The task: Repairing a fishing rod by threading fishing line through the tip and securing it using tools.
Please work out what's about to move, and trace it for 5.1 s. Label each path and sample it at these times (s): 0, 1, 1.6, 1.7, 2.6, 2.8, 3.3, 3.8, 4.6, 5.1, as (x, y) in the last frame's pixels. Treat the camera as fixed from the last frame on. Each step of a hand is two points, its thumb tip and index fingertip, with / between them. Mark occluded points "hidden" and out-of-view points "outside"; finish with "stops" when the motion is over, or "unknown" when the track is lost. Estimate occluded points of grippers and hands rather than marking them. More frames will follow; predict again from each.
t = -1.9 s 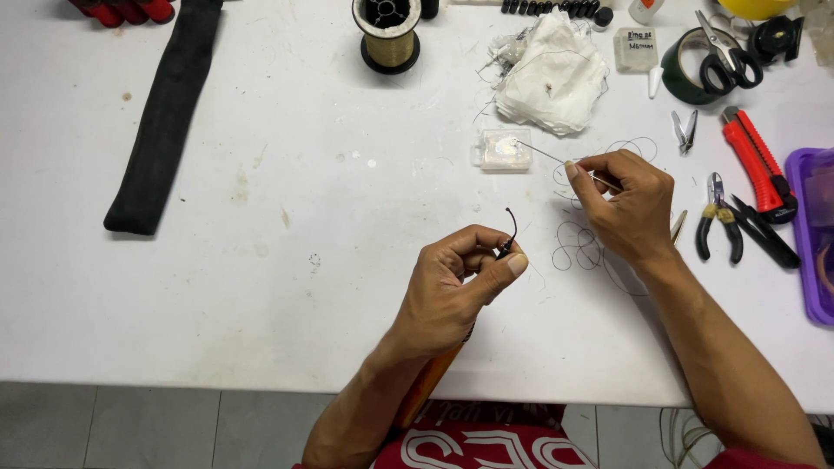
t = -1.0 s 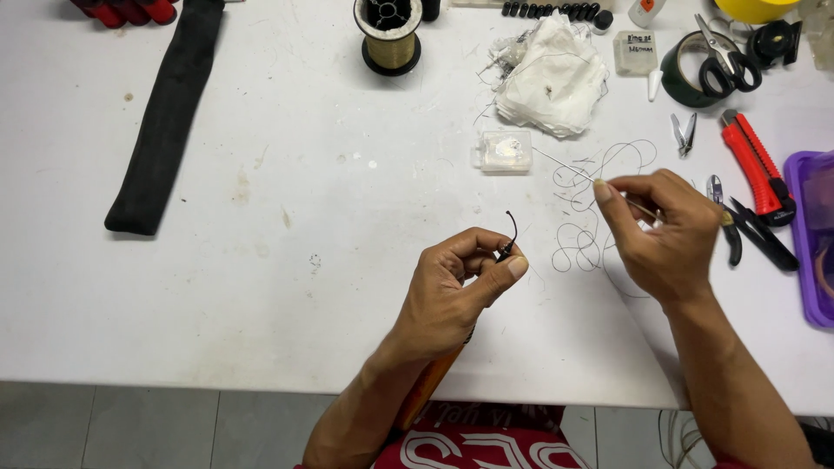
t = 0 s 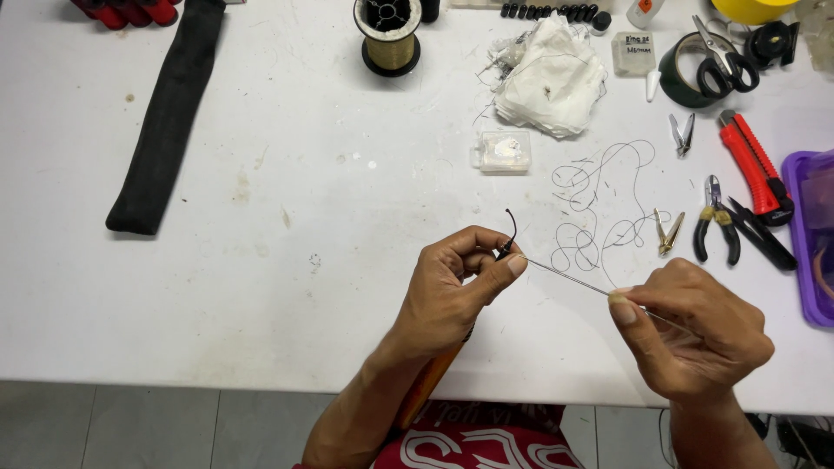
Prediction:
orange and black telescopic fishing rod: (464, 337) (471, 333) (472, 331) (472, 332) (473, 331) (472, 333) (473, 334) (476, 334) (484, 341) (488, 341)
long thin metal needle: (609, 294) (614, 298) (604, 294) (604, 294) (614, 295) (675, 249) (644, 100) (634, 83) (637, 99) (637, 99)
left hand: (521, 260)/(519, 259) (513, 265)/(514, 238) (519, 268)/(513, 238) (520, 269)/(514, 237) (519, 268)/(513, 236) (518, 268)/(512, 237) (521, 267)/(517, 234) (523, 267)/(520, 238) (538, 272)/(530, 239) (542, 275)/(534, 239)
right hand: (618, 292)/(630, 295) (621, 297)/(637, 298) (612, 293)/(625, 292) (612, 293)/(623, 293) (625, 294)/(638, 292) (688, 258)/(699, 265) (643, 102)/(647, 114) (618, 100)/(633, 109) (545, 250)/(548, 205) (559, 243)/(571, 191)

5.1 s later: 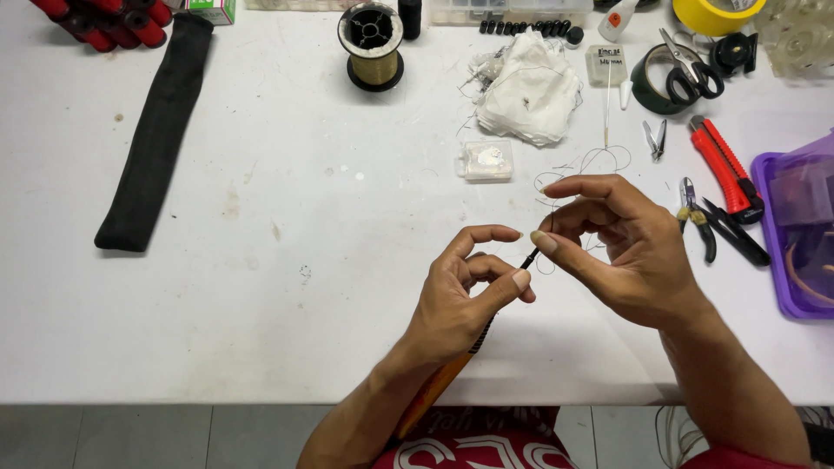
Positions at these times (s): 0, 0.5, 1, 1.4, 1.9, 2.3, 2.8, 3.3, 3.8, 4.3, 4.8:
gold nail clipper: (645, 236) (645, 236) (644, 237) (670, 258) (592, 236) (577, 248) (567, 282) (555, 282) stops
left hand: (527, 275)/(518, 241) (517, 276)/(523, 250) (516, 267)/(521, 253) (512, 263)/(519, 251) (511, 266)/(518, 250) (524, 284)/(521, 256) (530, 284)/(532, 280) (530, 285)/(533, 282) (529, 286)/(532, 284) (529, 290)/(530, 281) (532, 293)/(532, 283)
right hand: (542, 244)/(551, 194) (678, 151)/(683, 143) (647, 247)/(656, 244) (668, 276)/(670, 270) (581, 260)/(594, 257) (578, 264)/(579, 254) (570, 308)/(612, 281) (556, 313)/(601, 286) (556, 316)/(600, 288) (549, 312)/(592, 293) (552, 310)/(593, 291)

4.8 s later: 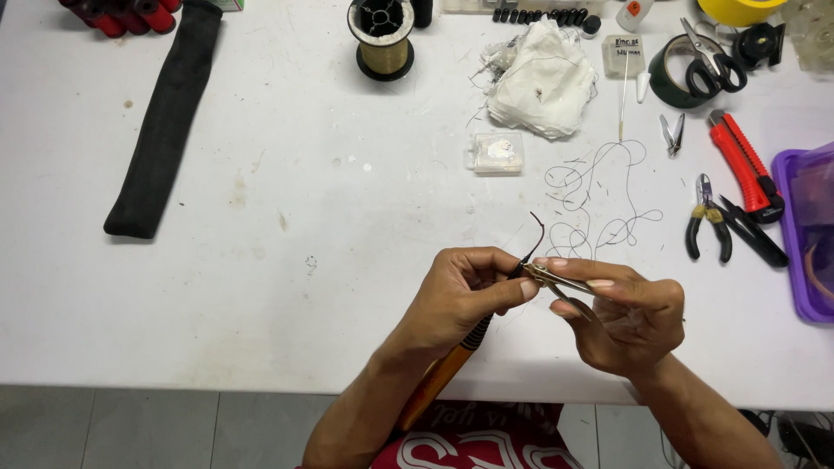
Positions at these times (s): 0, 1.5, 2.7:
orange and black telescopic fishing rod: (474, 337) (451, 334) (437, 328)
gold nail clipper: (559, 283) (643, 264) (643, 264)
left hand: (538, 289)/(539, 279) (510, 273)/(514, 261) (482, 268)/(484, 240)
right hand: (558, 307)/(602, 288) (542, 298)/(517, 295) (465, 348)/(455, 332)

